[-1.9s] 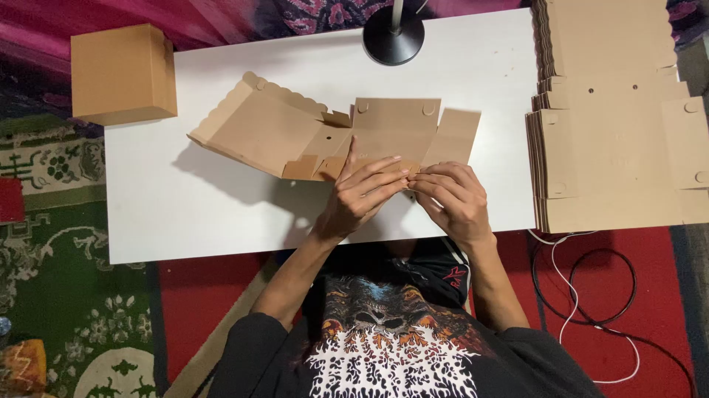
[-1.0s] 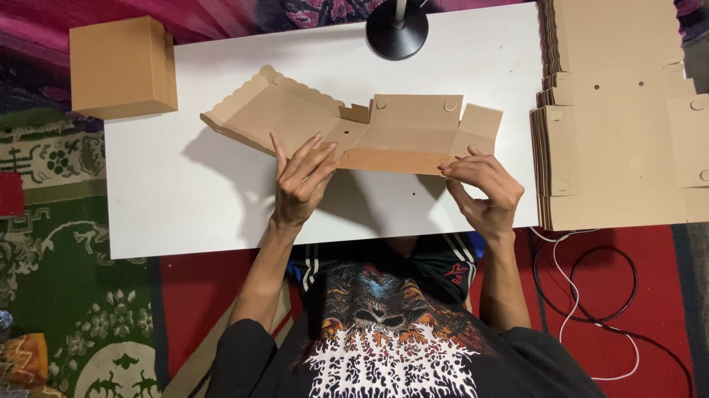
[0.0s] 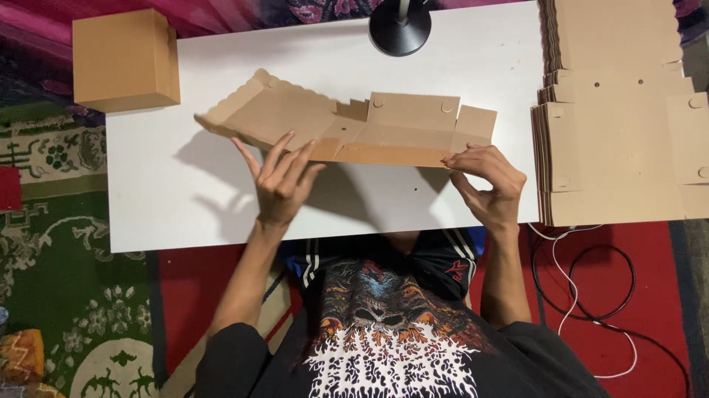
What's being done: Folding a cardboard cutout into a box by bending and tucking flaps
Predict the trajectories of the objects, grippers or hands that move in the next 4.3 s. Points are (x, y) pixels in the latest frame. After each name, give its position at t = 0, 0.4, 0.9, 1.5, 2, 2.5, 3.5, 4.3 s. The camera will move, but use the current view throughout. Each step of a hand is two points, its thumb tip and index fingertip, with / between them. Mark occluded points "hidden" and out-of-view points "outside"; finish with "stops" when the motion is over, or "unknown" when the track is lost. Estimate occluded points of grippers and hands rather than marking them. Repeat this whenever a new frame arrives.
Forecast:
brown cardboard box cutout with scalloped lid: (349, 130) (339, 142) (341, 134) (339, 138) stops
left hand: (324, 162)/(318, 142) (429, 180)/(427, 174) (367, 165)/(368, 165) (332, 166)/(339, 166) (294, 153)/(300, 152) (397, 182)/(392, 171) (363, 171)/(364, 171) (323, 169)/(328, 159)
right hand: (448, 164)/(445, 166) (423, 176)/(428, 175) (440, 165)/(447, 169) (444, 163)/(454, 166) (435, 167)/(445, 170) (430, 171)/(435, 172) (431, 171)/(451, 171) (432, 167)/(456, 165)

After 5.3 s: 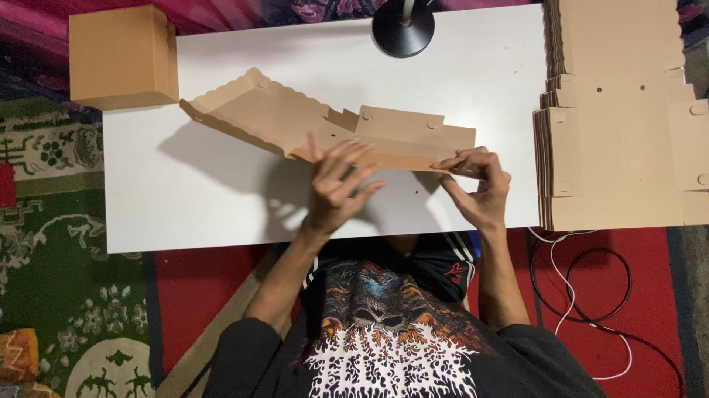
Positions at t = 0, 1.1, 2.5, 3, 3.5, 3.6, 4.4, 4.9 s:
left hand: (388, 183)/(383, 168) (336, 165)/(335, 165) (347, 170)/(337, 160) (426, 180)/(429, 175) (335, 166)/(334, 165) (333, 165)/(332, 165) (324, 169)/(323, 169) (308, 163)/(302, 162)

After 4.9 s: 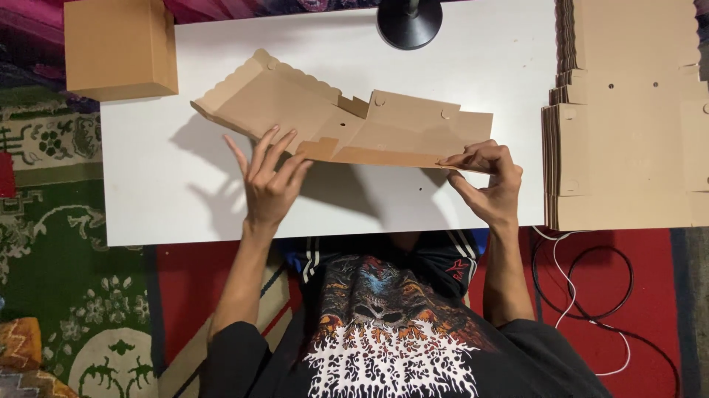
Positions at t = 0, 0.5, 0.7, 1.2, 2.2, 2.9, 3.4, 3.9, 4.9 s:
brown cardboard box cutout with scalloped lid: (346, 126) (343, 133) (344, 134) (347, 138) (343, 148) (337, 169) (340, 165) (332, 134) (325, 112)
left hand: (312, 156)/(306, 156) (434, 177)/(432, 173) (410, 174)/(410, 173) (338, 169)/(340, 167) (317, 178)/(309, 174) (379, 202)/(378, 199) (335, 188)/(339, 187) (304, 164)/(304, 164) (384, 154)/(384, 152)
right hand: (446, 168)/(471, 168) (442, 175)/(464, 174) (443, 174)/(469, 176) (452, 169)/(483, 174) (443, 179)/(473, 183) (439, 198)/(468, 203) (449, 182)/(484, 190) (448, 161)/(481, 161) (425, 152)/(453, 153)

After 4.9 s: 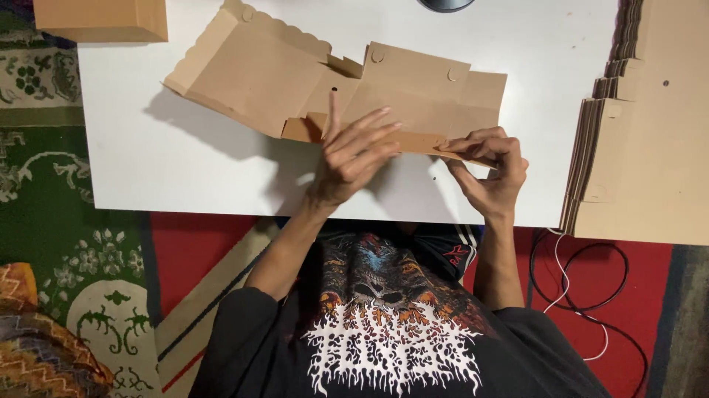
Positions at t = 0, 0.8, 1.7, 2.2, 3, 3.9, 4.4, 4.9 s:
brown cardboard box cutout with scalloped lid: (338, 94) (332, 102) (344, 106) (347, 110) (354, 120) (360, 90) stops
left hand: (401, 150)/(401, 146) (324, 142)/(328, 139) (352, 153)/(337, 141) (411, 165)/(410, 163) (333, 153)/(332, 152) (385, 173)/(369, 139) (378, 157)/(366, 138) (368, 142)/(366, 137)
right hand: (446, 150)/(477, 157) (448, 157)/(484, 159) (450, 164)/(484, 170) (445, 172)/(473, 172) (459, 173)/(497, 180) (436, 181)/(442, 169) (432, 153)/(438, 144) (431, 156)/(429, 147)

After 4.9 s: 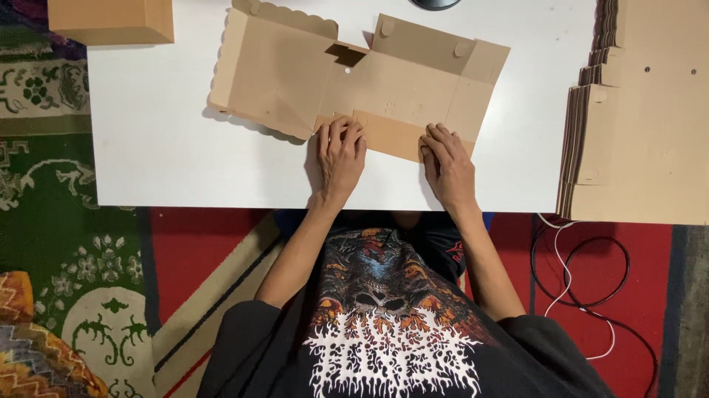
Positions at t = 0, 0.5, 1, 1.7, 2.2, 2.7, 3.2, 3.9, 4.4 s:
brown cardboard box cutout with scalloped lid: (357, 81) (357, 82) (358, 80) (356, 82) (356, 83) (356, 83) (359, 88) (362, 117) (364, 112)
left hand: (363, 135)/(361, 130) (403, 155)/(375, 113) (387, 148)/(374, 115) (388, 148)/(373, 116) (389, 147)/(375, 116) (380, 145)/(373, 116) (368, 151)/(372, 126) (353, 157)/(342, 147) (339, 154)/(341, 131)
right hand: (425, 147)/(423, 138) (413, 156)/(418, 136) (405, 168)/(412, 138) (414, 157)/(411, 140) (416, 156)/(410, 139) (422, 156)/(412, 139) (423, 161)/(416, 154) (442, 167)/(447, 156) (399, 191)/(392, 177)

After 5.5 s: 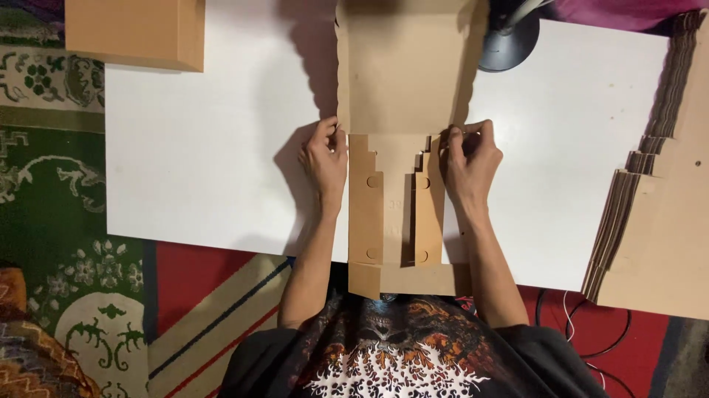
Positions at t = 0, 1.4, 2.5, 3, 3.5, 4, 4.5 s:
brown cardboard box cutout with scalloped lid: (399, 144) (459, 127) (460, 137) (458, 176) (452, 187) (452, 200) (451, 210)
left hand: (337, 128)/(337, 123) (418, 156)/(419, 129) (422, 205)/(421, 190) (443, 255)/(439, 208) (438, 248)/(436, 207) (418, 263)/(407, 226) (395, 272)/(383, 229)
right hand: (457, 129)/(459, 133) (483, 183)/(480, 146) (490, 218)/(495, 203) (492, 263)/(501, 251) (460, 277)/(453, 267) (463, 264)/(480, 244) (455, 284)/(495, 254)

